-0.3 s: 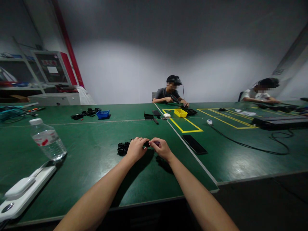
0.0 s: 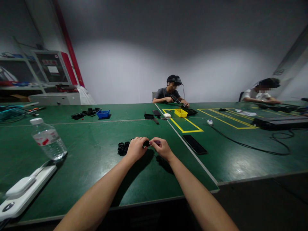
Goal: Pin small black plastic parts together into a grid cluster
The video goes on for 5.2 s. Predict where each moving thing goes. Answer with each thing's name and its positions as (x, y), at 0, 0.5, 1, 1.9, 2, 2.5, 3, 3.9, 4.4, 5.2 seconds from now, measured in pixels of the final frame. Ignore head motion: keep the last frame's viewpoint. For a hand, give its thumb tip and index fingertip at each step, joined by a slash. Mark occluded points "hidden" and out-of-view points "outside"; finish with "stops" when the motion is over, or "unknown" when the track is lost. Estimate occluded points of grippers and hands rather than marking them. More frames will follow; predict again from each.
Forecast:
small black plastic part: (146, 144) (146, 142) (146, 143) (145, 142) (145, 142) (145, 142) (145, 142) (144, 142) (143, 142) (138, 136)
left hand: (146, 147)/(149, 142) (148, 145)/(148, 140) (147, 146)/(148, 141) (148, 145)/(148, 140) (148, 145)/(148, 140) (148, 145)/(148, 140) (147, 145)/(148, 140) (145, 145)/(147, 140) (144, 145)/(146, 140) (141, 138)/(141, 134)
right hand: (150, 142)/(149, 145) (151, 142)/(151, 144) (151, 142)/(151, 146) (151, 142)/(151, 146) (151, 143)/(150, 144) (152, 143)/(151, 142) (150, 144)/(151, 145) (150, 144)/(151, 146) (150, 144)/(151, 146) (155, 137)/(156, 140)

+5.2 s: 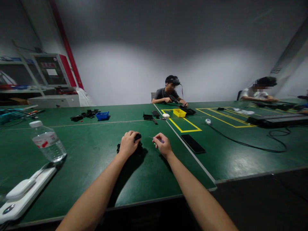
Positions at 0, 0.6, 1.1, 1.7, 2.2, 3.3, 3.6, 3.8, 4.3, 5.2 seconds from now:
small black plastic part: (137, 137) (140, 137) (145, 151) (144, 152) (140, 152) (140, 149) (140, 152) stops
left hand: (140, 139)/(139, 134) (143, 140)/(142, 135) (148, 159)/(148, 151) (149, 160)/(148, 154) (144, 159)/(144, 154) (145, 148)/(143, 139) (143, 153)/(141, 140) (143, 154)/(141, 141) (143, 153)/(141, 141) (136, 138)/(134, 136)

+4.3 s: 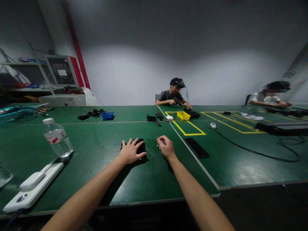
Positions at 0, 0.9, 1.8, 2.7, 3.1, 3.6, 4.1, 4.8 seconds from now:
small black plastic part: hidden hidden hidden (136, 136) (149, 143) (156, 157) stops
left hand: (146, 154)/(144, 142) (140, 138)/(138, 136) (140, 140)/(137, 141) (137, 138)/(136, 136) (151, 146)/(150, 146) (158, 160)/(156, 158) stops
right hand: (158, 139)/(158, 142) (159, 138)/(159, 141) (162, 137)/(161, 140) (164, 146)/(164, 144) (161, 149)/(162, 146) (162, 147)/(161, 145) (162, 147)/(161, 145) (164, 145)/(164, 144)

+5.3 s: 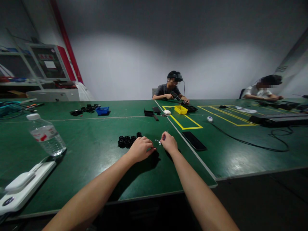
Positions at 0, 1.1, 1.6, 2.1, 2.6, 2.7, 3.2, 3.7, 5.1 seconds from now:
thin metal pin: hidden (156, 139) (153, 140) (151, 138) (152, 133) (151, 134) (148, 136) stops
left hand: (156, 150)/(153, 149) (152, 145)/(152, 142) (153, 144)/(154, 142) (149, 139)/(150, 141) (144, 135)/(144, 135) stops
right hand: (162, 141)/(162, 139) (155, 138)/(160, 137) (151, 142)/(157, 140) (153, 135)/(155, 138) (158, 131)/(160, 133) (157, 131)/(161, 135) (155, 132)/(159, 136) (154, 133)/(158, 137) (150, 140)/(151, 138)

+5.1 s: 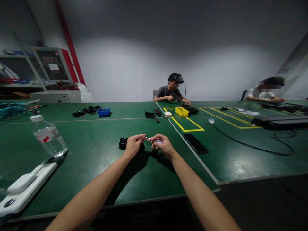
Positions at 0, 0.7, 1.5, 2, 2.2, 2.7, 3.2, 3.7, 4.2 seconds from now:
left hand: (145, 137)/(146, 135) (145, 137)/(146, 135) (145, 137)/(147, 135) (144, 137)/(145, 134) (144, 137)/(145, 135) (144, 137)/(146, 136) (145, 138)/(147, 136) (157, 154)/(158, 146) (154, 155)/(155, 148)
right hand: (151, 142)/(152, 141) (151, 140)/(152, 141) (150, 142)/(148, 141) (152, 138)/(151, 141) (150, 139)/(149, 141) (149, 143)/(147, 141) (154, 136)/(152, 139) stops

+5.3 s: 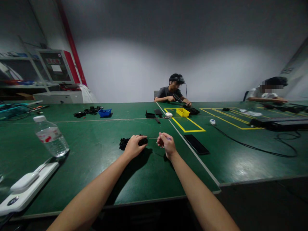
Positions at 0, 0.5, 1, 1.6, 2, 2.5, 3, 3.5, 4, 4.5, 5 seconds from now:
small purple-handled tool: (167, 139) (164, 140) (161, 142) (160, 143) (159, 143) stops
thin metal pin: (153, 138) (151, 141) (149, 144) (148, 145) stops
right hand: (159, 132)/(159, 140) (155, 135)/(156, 142) (151, 138)/(152, 144) (152, 139)/(151, 145) (152, 139)/(151, 145) (151, 140)/(150, 147) stops

